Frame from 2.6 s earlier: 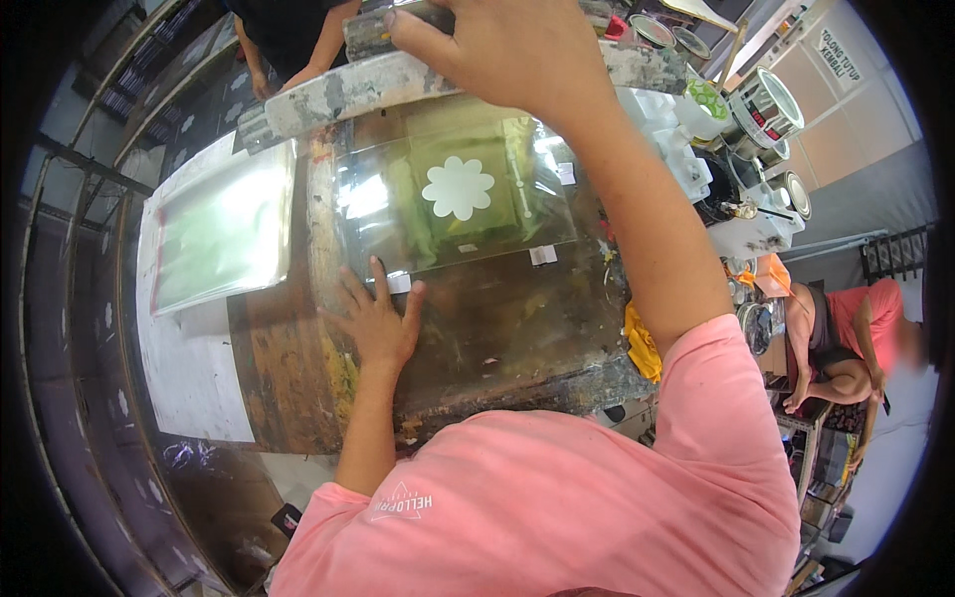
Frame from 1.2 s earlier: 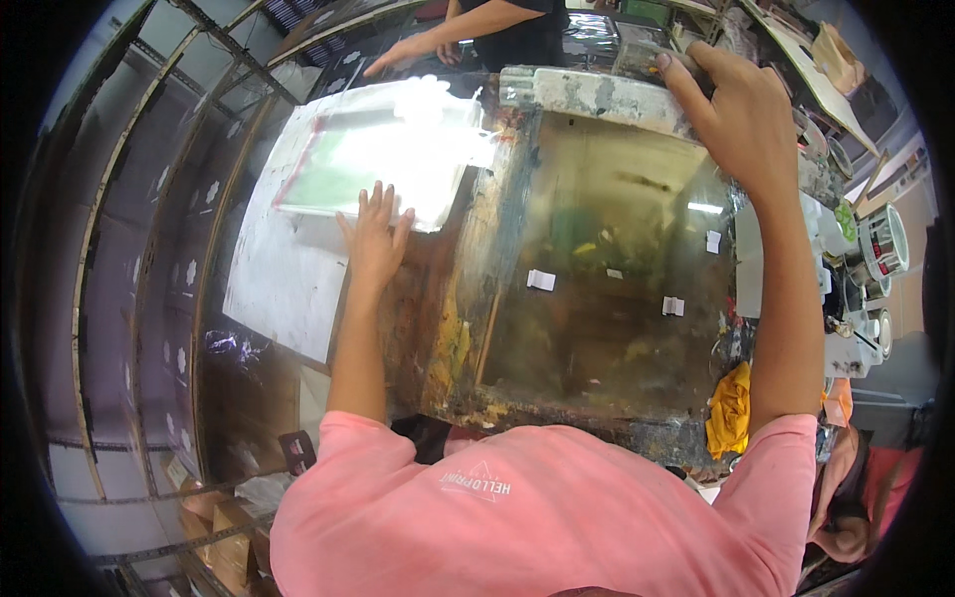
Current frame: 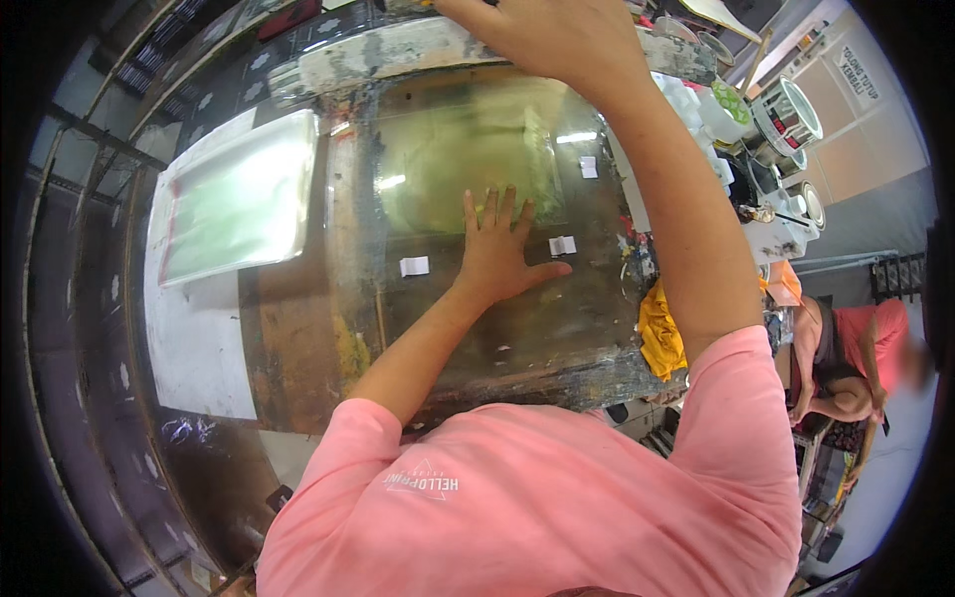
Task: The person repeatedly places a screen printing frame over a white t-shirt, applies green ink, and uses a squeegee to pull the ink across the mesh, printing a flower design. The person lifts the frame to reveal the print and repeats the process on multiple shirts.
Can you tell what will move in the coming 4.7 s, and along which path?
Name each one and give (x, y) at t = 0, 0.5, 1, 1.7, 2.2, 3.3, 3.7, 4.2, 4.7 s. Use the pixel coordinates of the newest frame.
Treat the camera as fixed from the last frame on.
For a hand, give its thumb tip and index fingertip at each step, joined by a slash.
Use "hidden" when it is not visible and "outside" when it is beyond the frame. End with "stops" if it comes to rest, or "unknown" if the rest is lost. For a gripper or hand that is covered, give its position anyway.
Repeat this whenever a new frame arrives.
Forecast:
screen printing frame with green mesh: (500, 48) (497, 48) (457, 52) (488, 56) (477, 114) (483, 158) (484, 157) (484, 143) (487, 60)
wooden squeegee: hidden hidden hidden outside (467, 93) (462, 90) (481, 167) (493, 217) (442, 8)
clear plastic sheet: (470, 167) (475, 178) (459, 190) (475, 177) (463, 210) hidden hidden hidden (481, 178)
left hand: (563, 271)/(526, 198) (586, 289)/(555, 209) (549, 247)/(505, 182) (549, 271)/(517, 212) (382, 172)/(319, 140) (447, 293)/(383, 240) (448, 286)/(381, 235) (423, 248)/(364, 215) (432, 272)/(369, 237)
right hand: outside/(503, 2) outside (456, 4)/outside outside (461, 98)/(498, 70) (453, 98)/(470, 88) (476, 181)/(493, 162) (488, 222)/(506, 201) (449, 3)/(498, 7)

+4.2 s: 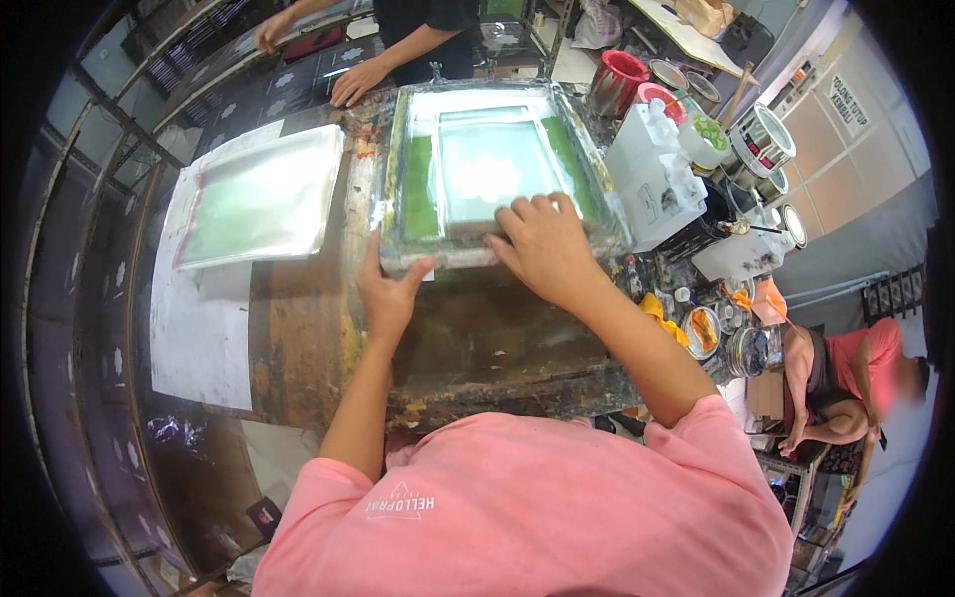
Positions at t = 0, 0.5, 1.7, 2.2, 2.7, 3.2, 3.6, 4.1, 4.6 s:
screen printing frame with green mesh: (492, 167) (500, 92) (453, 91) (459, 99) (492, 93) (512, 88) (498, 86) (487, 171) (494, 189)
wooden squeegee: (497, 231) (467, 46) (484, 44) (477, 57) (472, 50) (481, 115) (487, 162) (493, 213) (488, 229)
clear plastic sheet: hidden (488, 195) (277, 157) (273, 95) hidden hidden hidden hidden hidden
clear plastic sheet: hidden hidden hidden (255, 207) (414, 190) (488, 205) (478, 207) hidden hidden
left hand: (432, 258)/(380, 226) (438, 285)/(382, 249) (238, 213)/(211, 206) (273, 227)/(269, 223) (506, 263)/(476, 224) (574, 307)/(552, 233) (570, 299)/(550, 235) (448, 260)/(407, 225) (451, 306)/(400, 260)
right hand: (492, 235)/(508, 217) (473, 43)/(510, 48) (486, 50)/(519, 46) (481, 58)/(516, 50) (477, 51)/(514, 51) (476, 36)/(515, 48) (477, 44)/(518, 49) (491, 221)/(508, 197) (487, 243)/(498, 227)

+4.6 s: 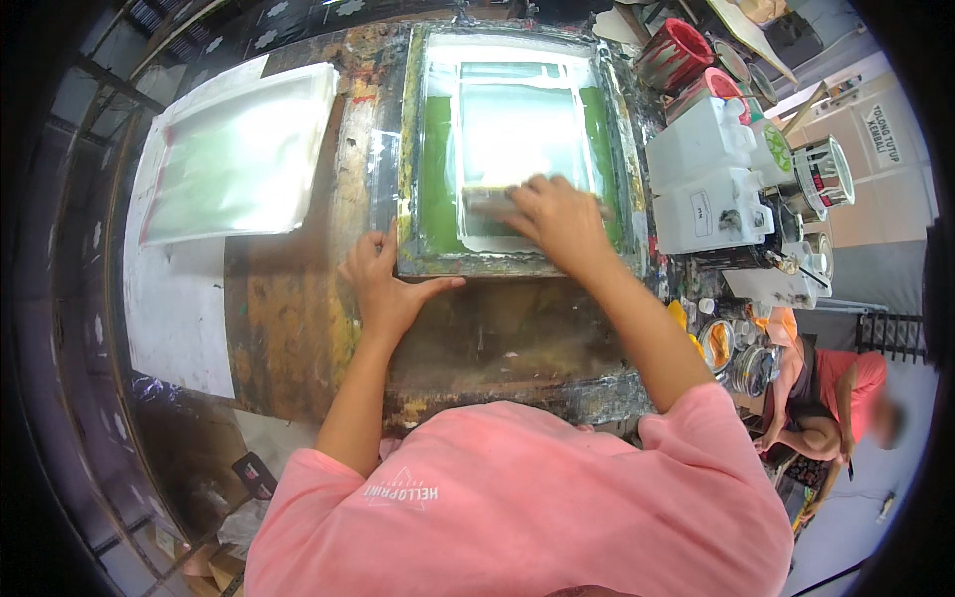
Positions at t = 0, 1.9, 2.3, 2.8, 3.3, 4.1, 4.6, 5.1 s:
screen printing frame with green mesh: (519, 152) (572, 60) (573, 38) (501, 40) (491, 29) (529, 42) (578, 40) (571, 37)
wooden squeegee: (507, 200) outside outside outside outside outside hidden hidden
clear plastic sheet: hidden (508, 172) (513, 147) (292, 108) (272, 99) (272, 99) hidden hidden
clear plastic sheet: hidden hidden hidden hidden (229, 165) (317, 138) (494, 163) (501, 172)
left hand: (455, 284)/(399, 226) (463, 269)/(400, 221) (432, 154)/(398, 129) (204, 158)/(185, 146) (265, 204)/(251, 182) (372, 163)/(357, 164) (587, 286)/(565, 198) (590, 294)/(573, 214)
right hand: (505, 217)/(520, 198) outside/(600, 17) outside outside outside outside outside outside

